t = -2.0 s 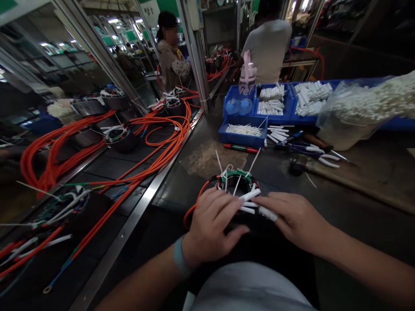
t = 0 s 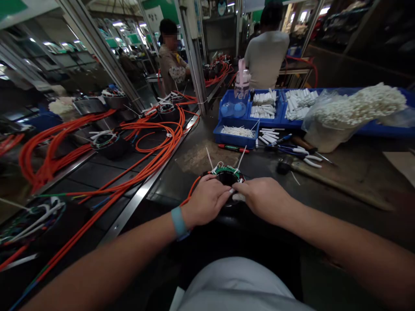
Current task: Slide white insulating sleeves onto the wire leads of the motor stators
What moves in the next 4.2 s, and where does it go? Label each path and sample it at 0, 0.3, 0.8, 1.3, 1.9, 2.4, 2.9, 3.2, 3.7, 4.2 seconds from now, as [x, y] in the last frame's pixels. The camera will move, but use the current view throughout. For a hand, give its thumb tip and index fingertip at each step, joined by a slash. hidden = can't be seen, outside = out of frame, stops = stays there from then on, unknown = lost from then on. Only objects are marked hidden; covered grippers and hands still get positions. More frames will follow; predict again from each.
white insulating sleeve: hidden hidden [261, 136] [249, 189] [228, 201] hidden hidden hidden hidden hidden
left hand: [231, 195]/[231, 197] [231, 198]/[230, 197] [231, 198]/[233, 192] [234, 208]/[233, 191] [233, 208]/[231, 194] [226, 205]/[222, 200] [224, 201]/[226, 192] [226, 201]/[234, 189] [234, 203]/[236, 192] [234, 200]/[236, 189]
right hand: [245, 192]/[237, 192] [240, 189]/[233, 191] [264, 139]/[267, 138] [268, 193]/[260, 191] [247, 210]/[232, 203] [242, 193]/[237, 200] [238, 191]/[236, 197] [253, 179]/[242, 175] [246, 181]/[242, 183] [239, 181]/[241, 186]

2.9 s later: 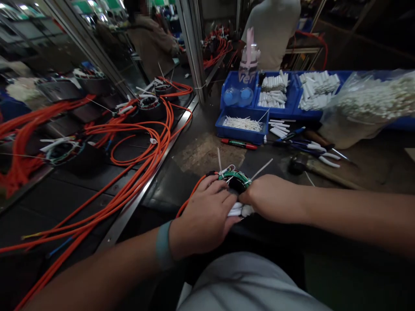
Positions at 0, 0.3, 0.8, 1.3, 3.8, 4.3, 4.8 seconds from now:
motor stator with orange cable and sleeved leads: [233, 190] [233, 192] [233, 189] [230, 187] [233, 198] stops
motor stator with coiled orange cable: [150, 106] [150, 106] [150, 106] [150, 106] [154, 145] [176, 143] [169, 147]
left hand: [239, 217]/[239, 203] [241, 218]/[250, 201] [250, 219]/[252, 205] [250, 214]/[253, 202] [156, 152]/[149, 141] [169, 169]/[163, 144] [105, 199]/[103, 191]
right hand: [253, 202]/[250, 208] [277, 193]/[262, 186] [267, 193]/[261, 195] [258, 193]/[258, 197] unknown

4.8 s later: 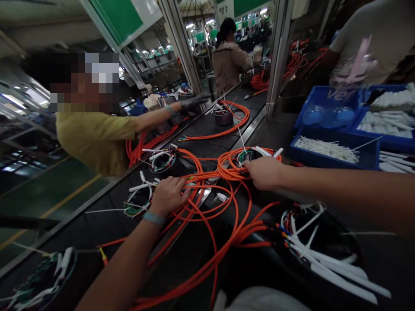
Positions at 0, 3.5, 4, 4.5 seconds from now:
motor stator with orange cable and sleeved leads: [318, 244] [318, 244] [318, 244] [322, 236]
motor stator with coiled orange cable: [252, 162] [290, 177] stops
right hand: [248, 181]/[246, 175] [392, 223]/[366, 212] outside [395, 276]/[362, 264]

